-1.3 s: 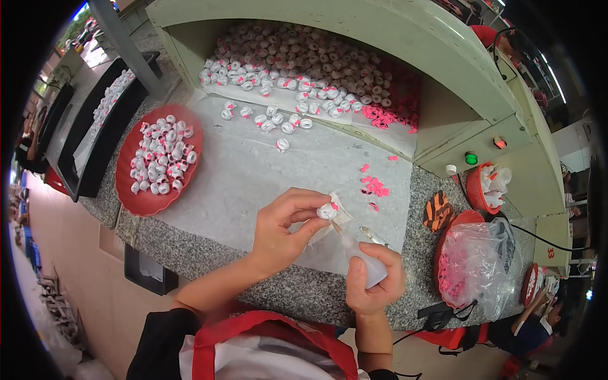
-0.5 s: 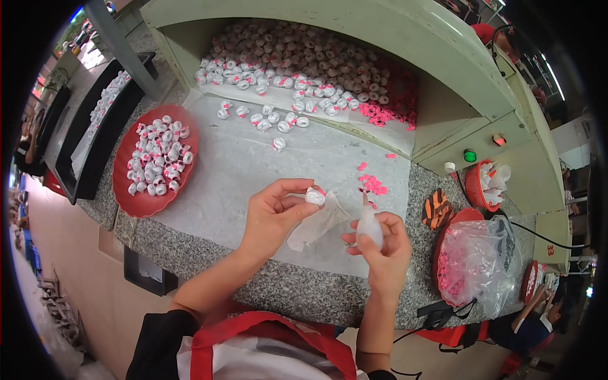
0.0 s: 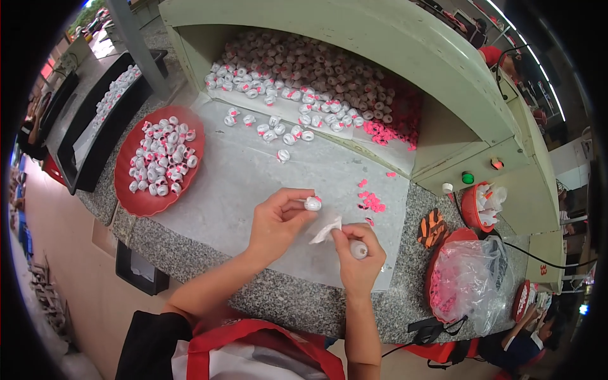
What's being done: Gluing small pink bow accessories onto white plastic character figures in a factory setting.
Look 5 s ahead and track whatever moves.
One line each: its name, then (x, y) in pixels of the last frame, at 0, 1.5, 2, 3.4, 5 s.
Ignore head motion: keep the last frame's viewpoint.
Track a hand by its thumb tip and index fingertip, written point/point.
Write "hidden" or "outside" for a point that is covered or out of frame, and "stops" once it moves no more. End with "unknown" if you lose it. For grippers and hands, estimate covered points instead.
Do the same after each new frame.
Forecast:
translucent glue squeeze bottle: (358, 249) (355, 276) (359, 277) (372, 228) (357, 248)
white plastic character figure: (313, 203) (320, 219) (319, 218) (327, 228) (329, 229)
crumpled white tissue: (327, 231) (323, 253) stops
left hand: (310, 215)/(311, 193) (313, 231)/(318, 208) (314, 231)/(316, 205) (322, 239)/(327, 220) (323, 234)/(331, 219)
right hand: (334, 234)/(341, 231) (340, 267)/(357, 256) (344, 268)/(360, 257) (371, 225)/(375, 220) (331, 241)/(339, 230)

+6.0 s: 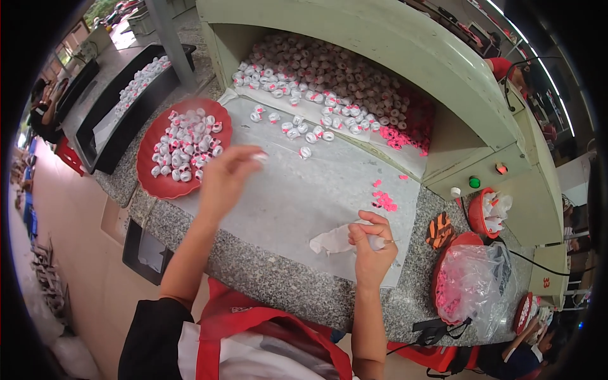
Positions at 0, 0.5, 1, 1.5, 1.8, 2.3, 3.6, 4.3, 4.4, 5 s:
translucent glue squeeze bottle: (376, 243) (382, 242) (382, 264) (372, 264) (370, 265) (374, 266) (370, 263) (379, 210) (378, 219) (370, 239)
white plastic character figure: (305, 152) (318, 165) (342, 206) (337, 206) (339, 209) (338, 203) (338, 207) (335, 204) (332, 201) (339, 212)
left hand: (256, 169)/(259, 157) (316, 171)/(315, 159) (336, 219)/(343, 197) (334, 222)/(337, 199) (333, 222)/(339, 201) (330, 220)/(335, 196) (329, 224)/(335, 203) (332, 221)/(334, 199) (331, 219)/(332, 196) (333, 224)/(342, 208)
right hand: (355, 225)/(359, 226) (365, 233)/(381, 221) (373, 259)/(386, 245) (361, 257)/(372, 246) (359, 257)/(371, 247) (362, 257)/(374, 247) (358, 258)/(370, 247) (374, 212)/(379, 209) (372, 214)/(377, 213) (346, 228)/(351, 224)

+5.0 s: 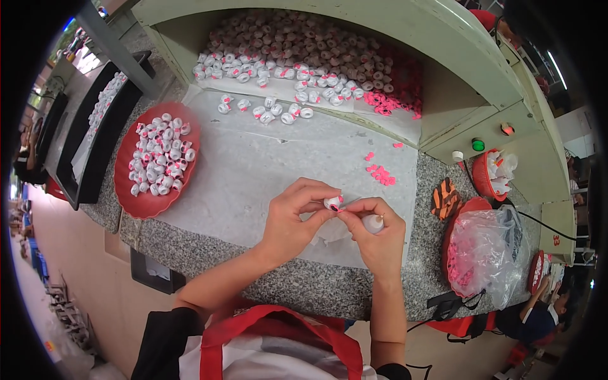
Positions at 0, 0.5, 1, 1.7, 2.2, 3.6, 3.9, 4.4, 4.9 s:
translucent glue squeeze bottle: (372, 223) (374, 230) (364, 223) (379, 221) (374, 215) (387, 251) (380, 250) (372, 252) (375, 250)
white plastic character figure: (333, 202) (340, 210) (339, 203) (343, 210) (291, 174) hidden hidden hidden hidden
white plastic character figure: (267, 117) (267, 117) (267, 117) (267, 117) (267, 117) (330, 196) stops
left hand: (329, 212)/(337, 193) (333, 217)/(342, 198) (328, 201)/(336, 190) (335, 218)/(338, 202) (284, 184)/(286, 169) (328, 210)/(331, 180) (327, 209)/(328, 183) stops
right hand: (344, 214)/(349, 209) (344, 221)/(354, 208) (338, 215)/(348, 196) (348, 214)/(354, 203) (347, 205)/(350, 203) (372, 244)/(388, 230) (364, 241)/(378, 231) (358, 241)/(370, 232) (363, 239)/(373, 231)

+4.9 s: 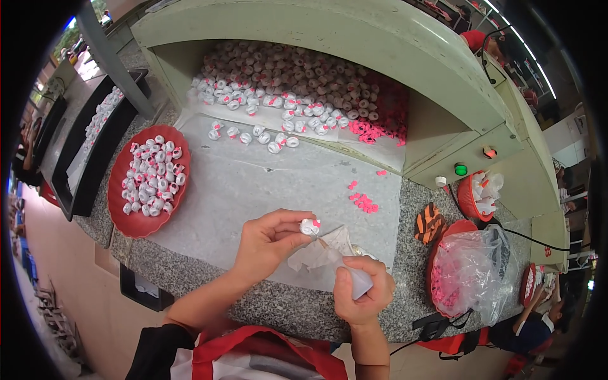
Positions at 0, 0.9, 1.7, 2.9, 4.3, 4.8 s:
translucent glue squeeze bottle: (353, 277) (358, 281) (358, 277) (360, 253) (356, 261) (349, 257)
white plastic character figure: (310, 226) (312, 226) (312, 225) (318, 234) (322, 249) (318, 245)
small pink bow accessory: hidden hidden hidden (322, 239) (323, 254) hidden
left hand: (304, 240)/(309, 215) (306, 238)/(311, 213) (305, 238)/(311, 212) (314, 242)/(320, 221) (314, 253)/(320, 236) (310, 250)/(312, 237)
right hand: (342, 267)/(351, 259) (344, 270)/(354, 262) (346, 270)/(354, 257) (330, 242)/(336, 237) (323, 256)/(334, 240) (323, 250)/(328, 242)

